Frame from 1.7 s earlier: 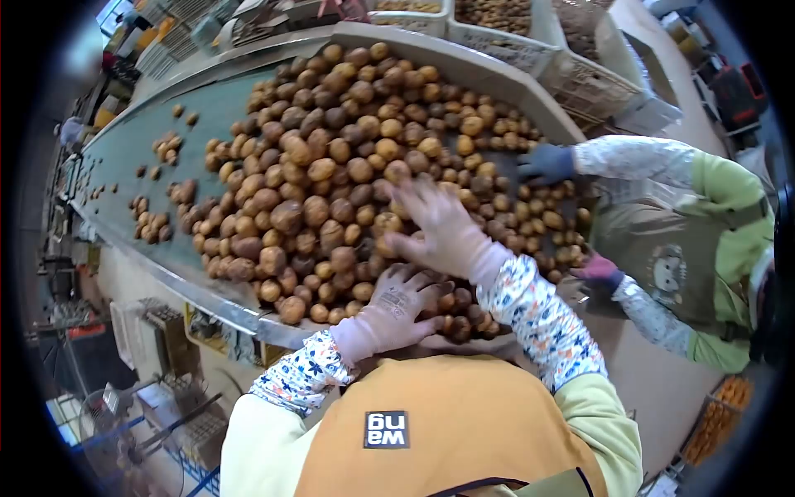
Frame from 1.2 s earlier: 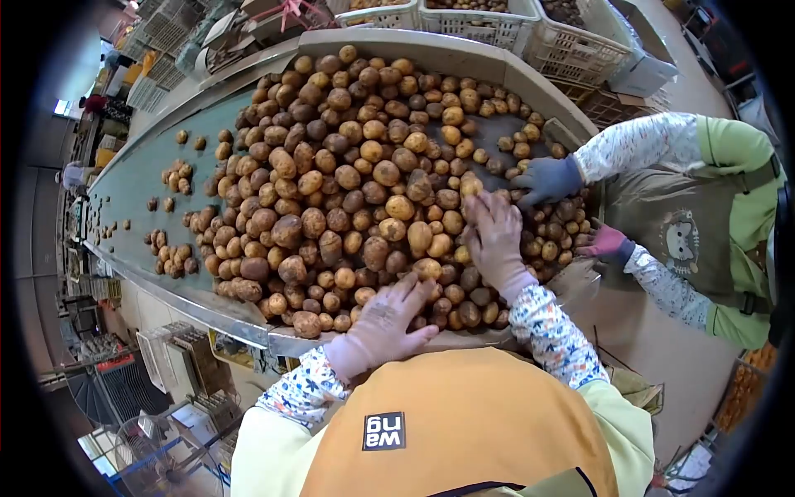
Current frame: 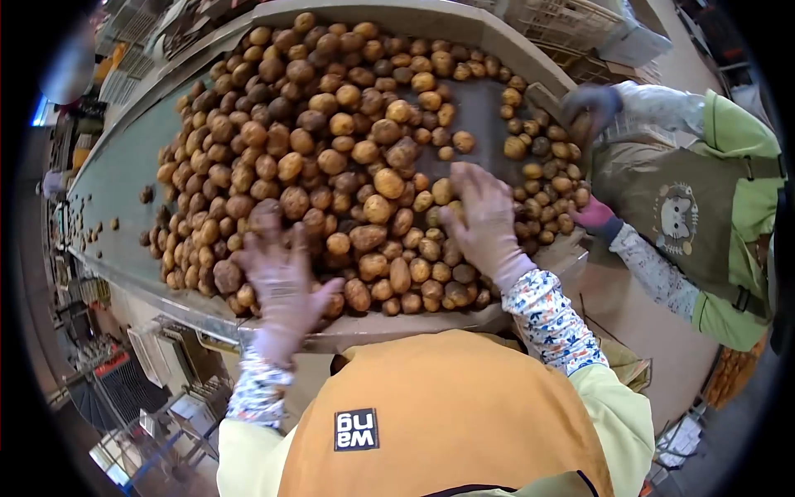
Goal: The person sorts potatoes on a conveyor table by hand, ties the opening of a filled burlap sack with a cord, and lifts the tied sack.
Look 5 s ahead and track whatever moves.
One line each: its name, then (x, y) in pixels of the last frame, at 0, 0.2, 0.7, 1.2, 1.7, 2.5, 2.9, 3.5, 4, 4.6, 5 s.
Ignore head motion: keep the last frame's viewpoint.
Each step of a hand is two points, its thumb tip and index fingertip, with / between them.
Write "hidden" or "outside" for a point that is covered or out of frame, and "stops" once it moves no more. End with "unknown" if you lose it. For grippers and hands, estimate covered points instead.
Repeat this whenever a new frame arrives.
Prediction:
dark brown potato: hidden hidden hidden hidden (326, 219) outside hidden hidden hidden hidden hidden
left hand: (326, 276)/(298, 228) (384, 314)/(370, 269) (397, 314)/(381, 266) (286, 277)/(274, 253) (288, 291)/(277, 251) (296, 290)/(257, 224) (342, 319)/(335, 261) (272, 304)/(255, 275) (300, 285)/(265, 229) (300, 310)/(261, 252) (279, 308)/(249, 258)
right hand: (450, 207)/(469, 168) (375, 230)/(368, 181) (421, 227)/(422, 189) (372, 225)/(360, 192) (357, 241)/(350, 221) outside (335, 218)/(334, 153) (319, 119)/(294, 103) (316, 43)/outside (318, 141)/(306, 115) (351, 135)/(354, 116)

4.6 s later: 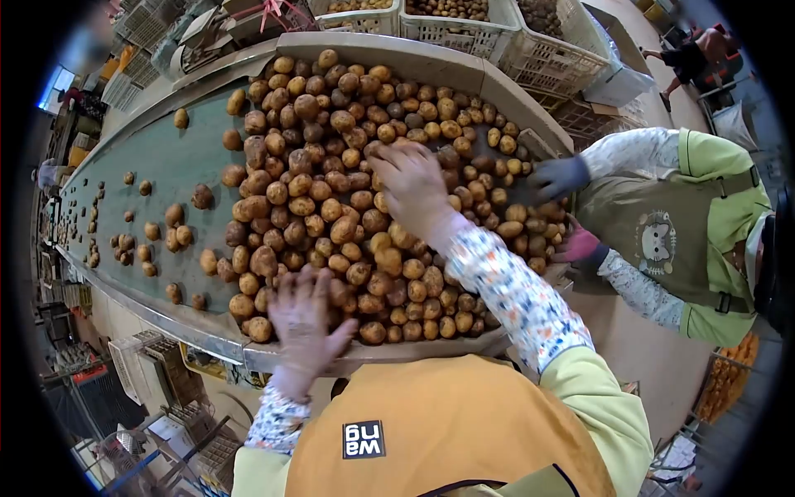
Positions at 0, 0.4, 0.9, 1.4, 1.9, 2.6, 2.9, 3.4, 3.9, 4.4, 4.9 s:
left hand: (348, 323)/(323, 271) (335, 320)/(313, 275) (392, 331)/(395, 289) (376, 347)/(380, 323) (324, 340)/(307, 334) (374, 335)/(346, 277) (281, 317)/(247, 275) (313, 346)/(288, 308) (327, 344)/(322, 309) (280, 341)/(274, 315) (261, 343)/(255, 326)
right hand: (380, 182)/(374, 160) (395, 178)/(396, 162) (368, 268)/(361, 217) (425, 244)/(431, 219) (394, 275)/(371, 261) (308, 188)/(309, 129) (374, 190)/(371, 152) (366, 305)/(358, 256) (327, 226)/(298, 211) (302, 223)/(305, 201) (403, 162)/(408, 133)

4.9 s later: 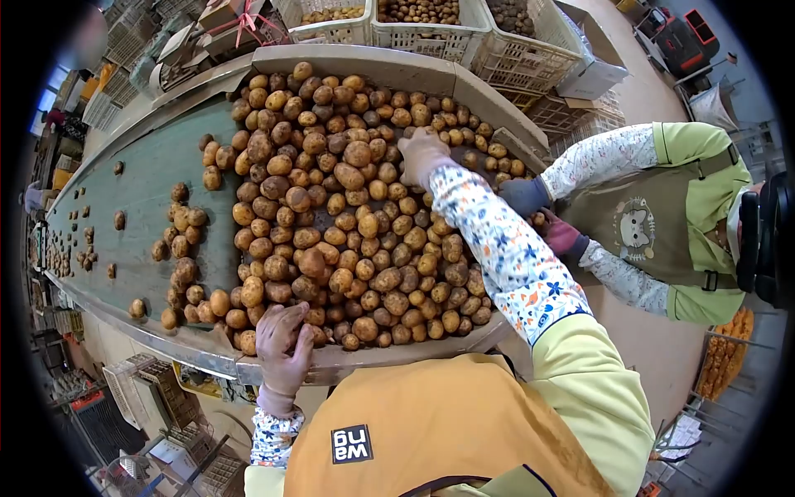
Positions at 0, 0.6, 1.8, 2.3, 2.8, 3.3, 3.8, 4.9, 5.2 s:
brown potato: (411, 133) outside hidden hidden hidden hidden hidden hidden hidden
left hand: (307, 328)/(303, 313) (318, 324)/(297, 286) (299, 343)/(290, 339) (324, 328)/(308, 295) (296, 339)/(261, 285) (238, 351)/(220, 329) (229, 352)/(204, 329) (226, 350)/(203, 328) (317, 367)/(297, 336)
right hand: (408, 174)/(409, 150) (484, 5)/outside (379, 290)/(385, 234) (343, 323)/(324, 288) (405, 134)/(403, 90) (382, 234)/(379, 186) (284, 263)/(279, 260) (335, 314)/(333, 266) (333, 308)/(315, 276)

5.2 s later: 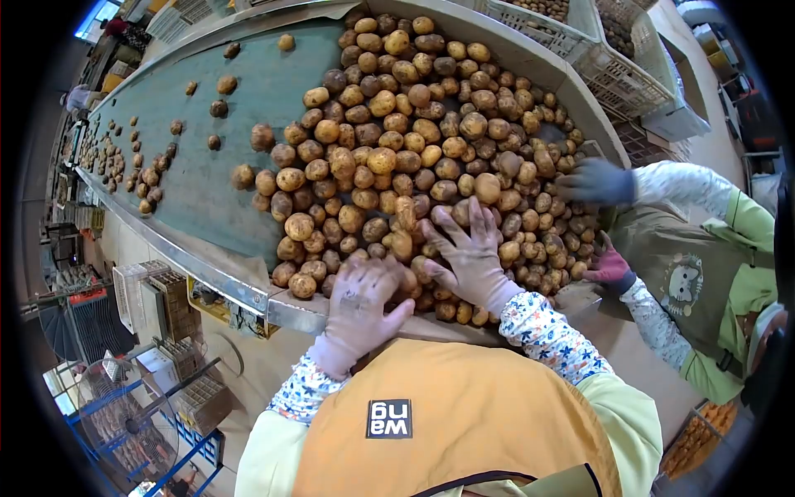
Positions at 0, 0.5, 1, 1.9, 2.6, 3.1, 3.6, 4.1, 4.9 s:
left hand: (406, 304)/(398, 273) (314, 283)/(308, 265) (305, 281)/(306, 264) (299, 282)/(290, 260) (295, 291)/(283, 274) (315, 279)/(281, 228) (374, 324)/(377, 279) (297, 288)/(297, 266) (346, 305)/(343, 256)
right hand: (433, 259)/(426, 228) (368, 141)/(364, 128) (437, 116)/(436, 90) (322, 83)/(308, 73) (547, 130)/(534, 113) (422, 234)/(422, 185) (465, 273)/(469, 228) (411, 192)/(414, 176) (450, 281)/(455, 230)

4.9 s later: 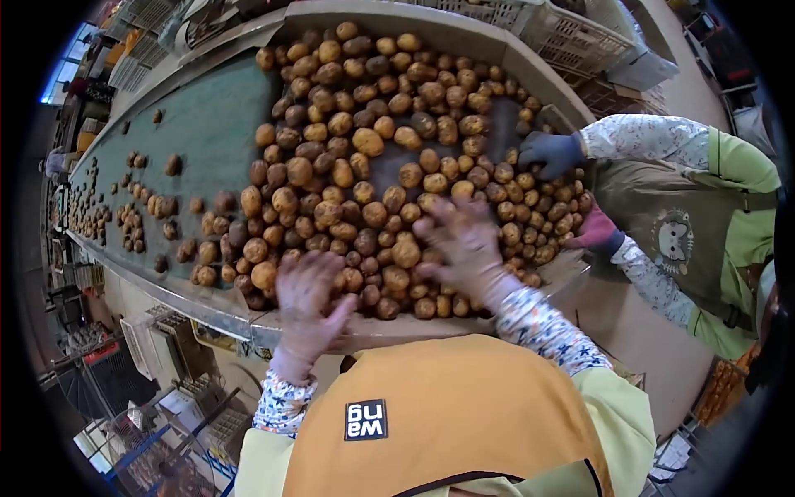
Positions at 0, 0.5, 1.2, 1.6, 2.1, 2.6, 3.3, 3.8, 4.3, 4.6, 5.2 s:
green woven sack of potatoes: hidden hidden hidden hidden hidden hidden (584, 178) (584, 178) (544, 281) (492, 372) (489, 433)
metal sack-holder frame: hidden hidden hidden hidden hidden hidden hidden hidden (488, 245) (489, 248) (448, 299)
left hand: (349, 297)/(340, 261) (373, 304)/(356, 257) (269, 296)/(250, 273) (326, 328)/(317, 296) (198, 265)/(178, 228) (188, 289)/(172, 262) (152, 327)/(135, 317) (461, 242)/(464, 247) (490, 284)/(498, 294) (447, 375)/(451, 380) (474, 437)/(477, 442)
right hand: (427, 262)/(422, 222) (436, 198)/(418, 167) (395, 124)/(382, 91) (367, 214)/(345, 178) (336, 223)/(325, 175) (281, 285)/(256, 266) (549, 329)/(555, 317) (514, 199)/(500, 183) (536, 312)/(540, 306) (479, 385)/(480, 381) (511, 431)/(514, 426)

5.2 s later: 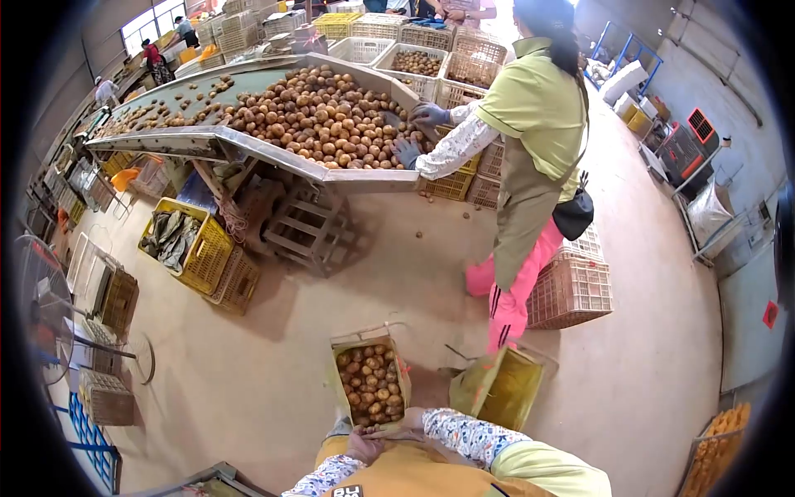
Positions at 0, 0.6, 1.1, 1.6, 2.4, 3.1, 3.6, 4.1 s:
green woven sack of potatoes: (369, 379) (356, 381) (328, 375) (325, 374) (352, 382) (353, 385) (298, 387) (160, 411)
metal sack-holder frame: (370, 338) (381, 357) (492, 415) (467, 387) (407, 357) (407, 357) hidden hidden
left hand: (360, 427)/(361, 430) (345, 401)/(334, 406) (326, 404)/(325, 414) (326, 410)/(329, 411) (334, 420)/(329, 431) (352, 419)/(347, 421) (274, 401)/(278, 402) (174, 442)/(180, 444)
right hand: (407, 429)/(411, 429) (406, 429)/(403, 421) (463, 398)/(465, 398) (369, 317)/(374, 313) (412, 396)/(424, 384) (386, 399)/(390, 394) (349, 389)/(353, 386) (179, 373)/(185, 373)

